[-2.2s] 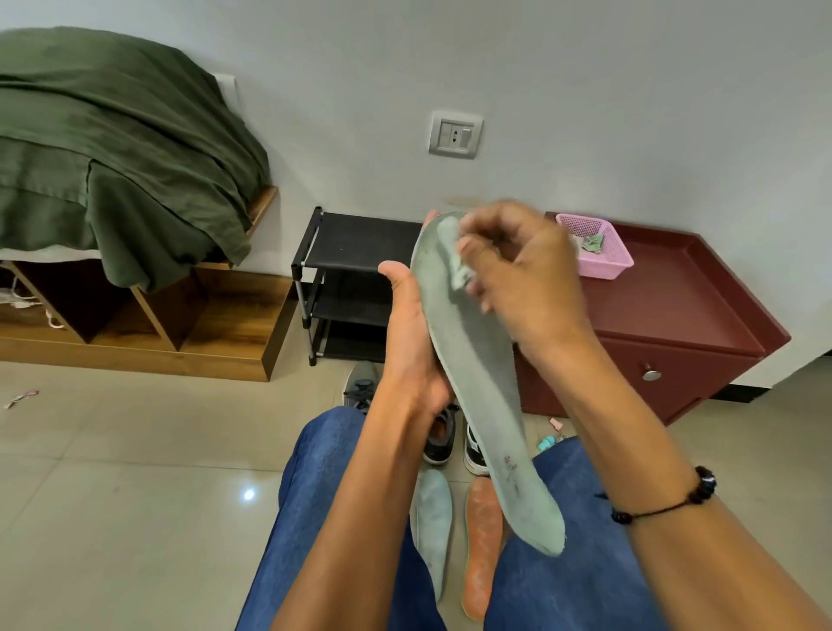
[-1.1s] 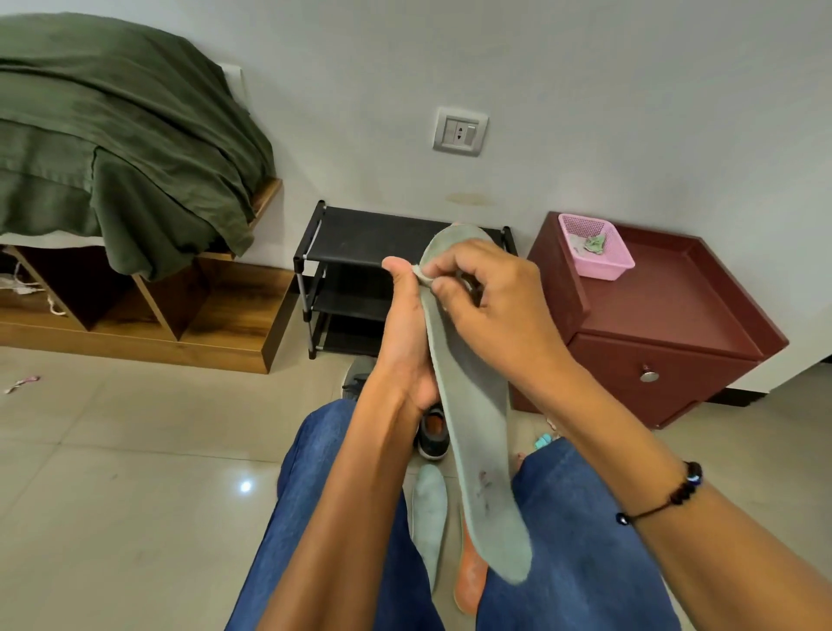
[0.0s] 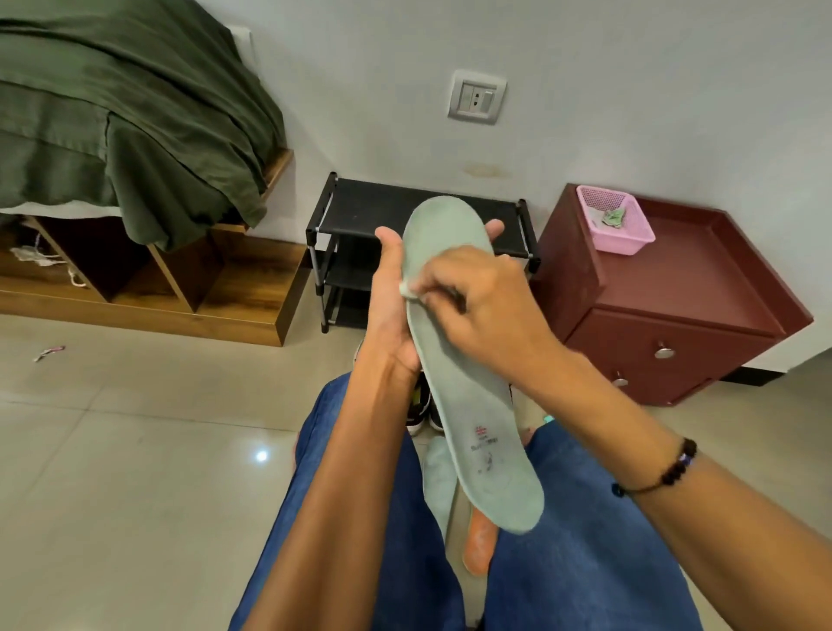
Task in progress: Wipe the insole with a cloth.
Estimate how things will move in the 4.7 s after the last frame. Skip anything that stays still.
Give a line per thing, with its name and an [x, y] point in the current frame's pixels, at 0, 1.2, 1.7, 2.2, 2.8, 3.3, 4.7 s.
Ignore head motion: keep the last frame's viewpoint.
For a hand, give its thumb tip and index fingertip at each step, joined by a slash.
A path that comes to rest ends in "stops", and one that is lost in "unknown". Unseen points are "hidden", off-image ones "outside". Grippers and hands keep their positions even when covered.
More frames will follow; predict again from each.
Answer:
pale green insole: [462, 364] [455, 311] [446, 322] [459, 319] [454, 317] [472, 303] [446, 269]
small pale green cloth: [410, 289] [462, 221] [425, 234] [440, 220] [436, 258] [476, 215] [440, 295]
left hand: [391, 225]/[496, 235] [418, 227]/[490, 236] [395, 231]/[465, 238] [409, 224]/[495, 236] [410, 227]/[482, 234] [463, 238]/[502, 240] [422, 243]/[469, 237]
right hand: [431, 286]/[418, 289] [476, 214]/[470, 211] [443, 239]/[437, 238] [458, 223]/[448, 220] [457, 258]/[447, 259] [496, 210]/[489, 214] [463, 293]/[450, 297]

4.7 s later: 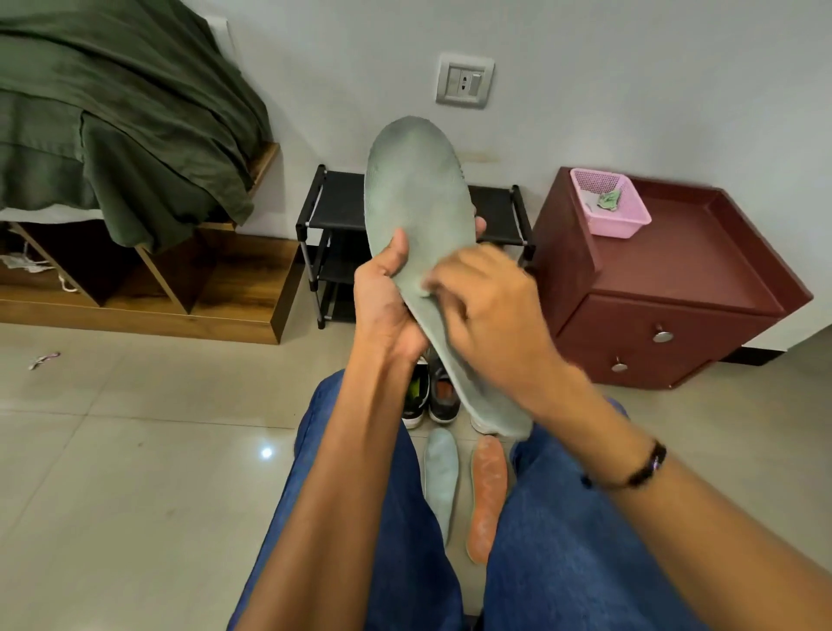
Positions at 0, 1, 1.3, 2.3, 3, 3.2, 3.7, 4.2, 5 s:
pale green insole: [433, 260] [439, 206] [452, 243] [424, 235] [423, 233] [420, 228] [419, 230] [409, 237] [437, 237]
small pale green cloth: [426, 288] [452, 210] [446, 296] [430, 290] [430, 314] [478, 279] [435, 318] [432, 317] [460, 218]
left hand: [406, 234]/[455, 226] [391, 208]/[486, 209] [389, 228]/[496, 231] [407, 237]/[470, 241] [395, 234]/[474, 230] [390, 228]/[478, 231] [388, 224]/[479, 225] [360, 230]/[464, 229] [369, 218]/[476, 207]
right hand: [449, 284]/[436, 289] [469, 218]/[455, 210] [461, 288]/[445, 273] [448, 290]/[434, 287] [441, 309]/[422, 306] [486, 267]/[468, 258] [437, 309]/[425, 304] [435, 302]/[421, 294] [475, 212]/[457, 208]

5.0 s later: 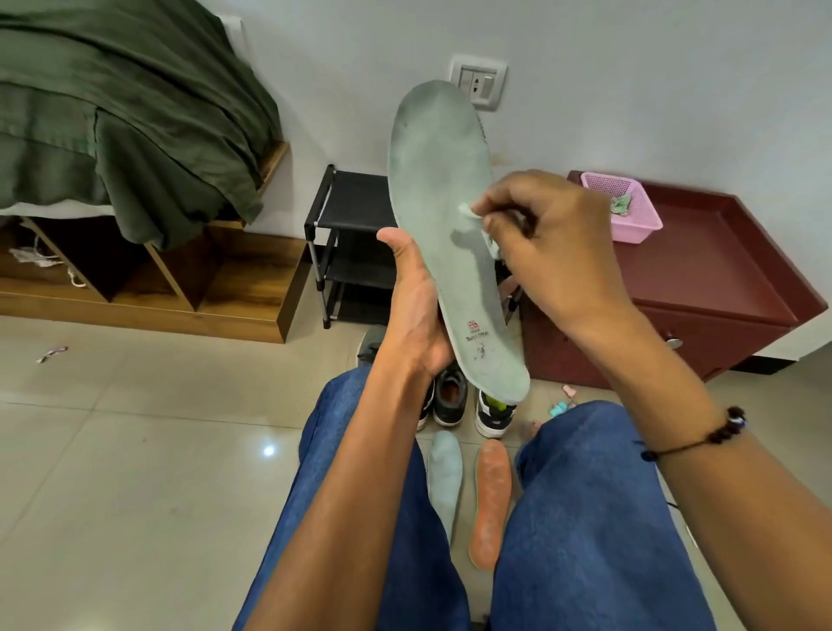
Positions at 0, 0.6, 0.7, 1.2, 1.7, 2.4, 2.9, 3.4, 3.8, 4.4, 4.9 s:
pale green insole: [451, 241] [454, 239] [452, 237] [457, 250] [465, 266] [478, 223] [486, 190] [473, 212] [457, 204] [470, 194] [470, 202]
small pale green cloth: [476, 221] [481, 227] [463, 212] [456, 246] [442, 328] [470, 259] [458, 214] [446, 315] [426, 288] [442, 299] [450, 291]
left hand: [383, 220]/[491, 211] [389, 224]/[487, 222] [396, 224]/[485, 222] [400, 232]/[490, 230] [406, 233]/[498, 252] [438, 225]/[516, 240] [429, 235]/[495, 236] [429, 243]/[499, 256] [411, 249]/[478, 250] [423, 243]/[495, 250] [423, 244]/[499, 248]
right hand: [491, 216]/[472, 212] [497, 215]/[479, 212] [488, 210]/[473, 212] [487, 242]/[471, 240] [464, 323]/[448, 325] [488, 262]/[477, 253] [476, 221]/[464, 205] [464, 301]/[451, 306] [449, 295]/[431, 292] [459, 305]/[444, 305] [463, 297]/[447, 298]

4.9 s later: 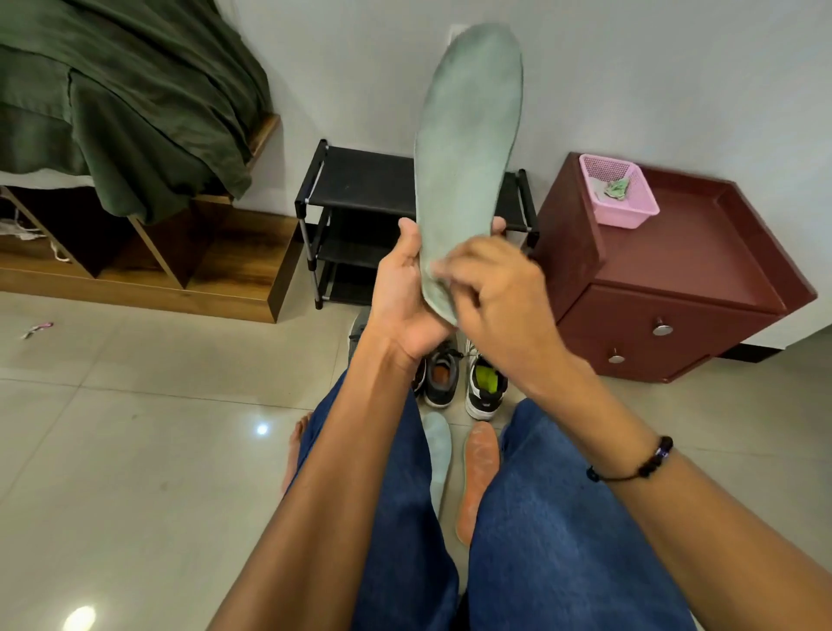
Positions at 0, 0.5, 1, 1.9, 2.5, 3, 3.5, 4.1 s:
pale green insole: [462, 178] [467, 178] [462, 177] [442, 134] [398, 142] [366, 149] [341, 149] [340, 141]
small pale green cloth: [438, 271] [440, 255] [481, 211] [440, 262] [464, 266] [464, 264] [422, 302] [422, 294]
left hand: [413, 221]/[490, 227] [420, 216]/[493, 225] [433, 213]/[487, 217] [409, 217]/[454, 210] [414, 212]/[437, 203] [416, 226]/[411, 206] [380, 213]/[404, 202] [377, 207]/[409, 198]
right hand: [452, 277]/[435, 277] [450, 258]/[438, 263] [504, 214]/[488, 208] [459, 263]/[445, 261] [473, 259]/[455, 253] [468, 254]/[462, 241] [424, 294]/[412, 282] [420, 282]/[403, 280]

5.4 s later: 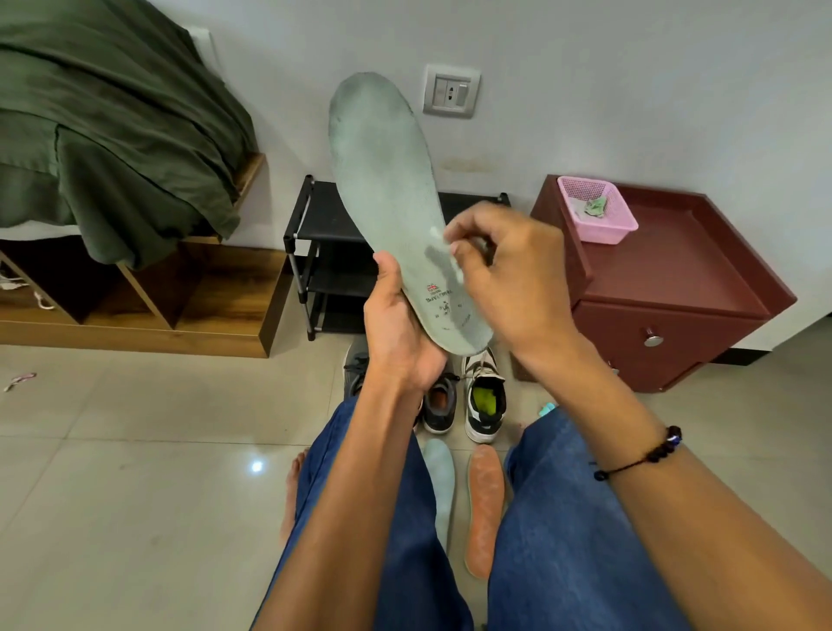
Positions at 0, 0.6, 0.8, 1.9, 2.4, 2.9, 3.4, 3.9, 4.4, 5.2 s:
pale green insole: [400, 215] [414, 223] [426, 244] [428, 269] [420, 267] [384, 250] [374, 266] [417, 270] [398, 309] [428, 342]
small pale green cloth: [446, 247] [448, 291] [445, 307] [413, 306] [420, 289] [429, 331] [393, 356] [399, 286] [417, 362] [425, 283]
left hand: [382, 256]/[438, 241] [401, 262]/[456, 250] [396, 249]/[471, 246] [388, 272]/[457, 271] [376, 265]/[434, 279] [343, 271]/[420, 254] [328, 265]/[411, 254] [373, 270]/[431, 264] [344, 264]/[416, 257] [373, 285]/[442, 286]
right hand: [460, 242]/[448, 239] [452, 279]/[440, 273] [446, 296]/[440, 284] [426, 306]/[409, 304] [438, 286]/[424, 282] [433, 315]/[415, 300] [409, 360]/[392, 357] [412, 285]/[399, 284] [410, 361]/[403, 347] [436, 280]/[422, 274]

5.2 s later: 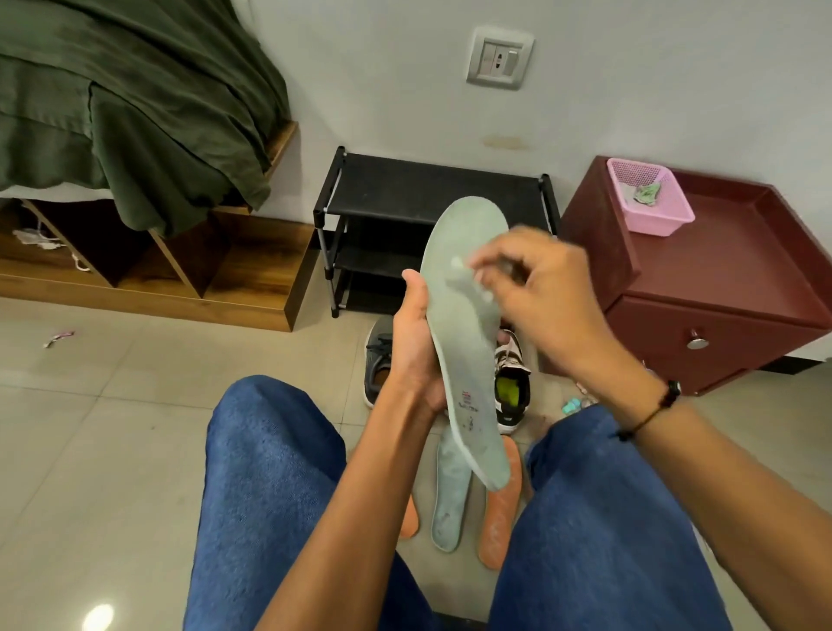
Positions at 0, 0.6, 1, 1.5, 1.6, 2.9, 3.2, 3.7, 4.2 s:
pale green insole: [465, 336] [444, 336] [446, 339] [419, 375] [409, 399] [344, 459] [342, 456] stops
small pale green cloth: [471, 273] [415, 316] [429, 233] [426, 369] [414, 385] [353, 473] [350, 478] [408, 460] [409, 449]
orange insole: [410, 518] [410, 518] [410, 518] [410, 518] [410, 518] [410, 518] [410, 518] [410, 518] [393, 412]
left hand: [412, 271]/[487, 276] [391, 277]/[465, 277] [394, 276]/[463, 277] [380, 333]/[411, 339] [377, 361]/[390, 364] [333, 471]/[324, 466] [335, 472]/[331, 473] [376, 461]/[380, 461] [386, 466]/[386, 468]
right hand: [483, 270]/[467, 263] [433, 313]/[418, 309] [449, 236]/[433, 235] [424, 363]/[416, 353] [413, 380]/[404, 371] [356, 474]/[349, 469] [353, 479]/[347, 474] [412, 459]/[407, 456] [414, 453]/[405, 447]

